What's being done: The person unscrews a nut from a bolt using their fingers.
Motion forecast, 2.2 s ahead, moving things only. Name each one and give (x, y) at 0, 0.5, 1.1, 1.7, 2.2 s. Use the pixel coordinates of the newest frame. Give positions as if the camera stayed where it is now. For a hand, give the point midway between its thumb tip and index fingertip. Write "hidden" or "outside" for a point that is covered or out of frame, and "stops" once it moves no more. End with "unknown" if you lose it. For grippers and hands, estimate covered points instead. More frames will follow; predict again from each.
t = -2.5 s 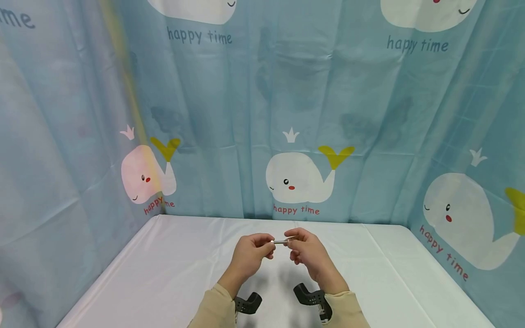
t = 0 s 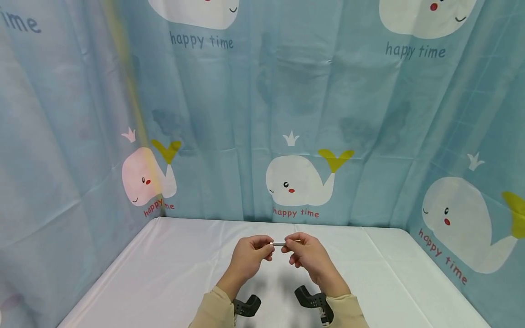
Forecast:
silver metal bolt: (277, 244) (276, 242) (263, 259) (262, 272) (263, 273)
small metal nut: (286, 243) (289, 242) (313, 255) (315, 265) (313, 267)
left hand: (268, 247) (266, 245) (254, 260) (250, 276) (251, 278)
right hand: (280, 242) (287, 240) (310, 253) (312, 269) (310, 270)

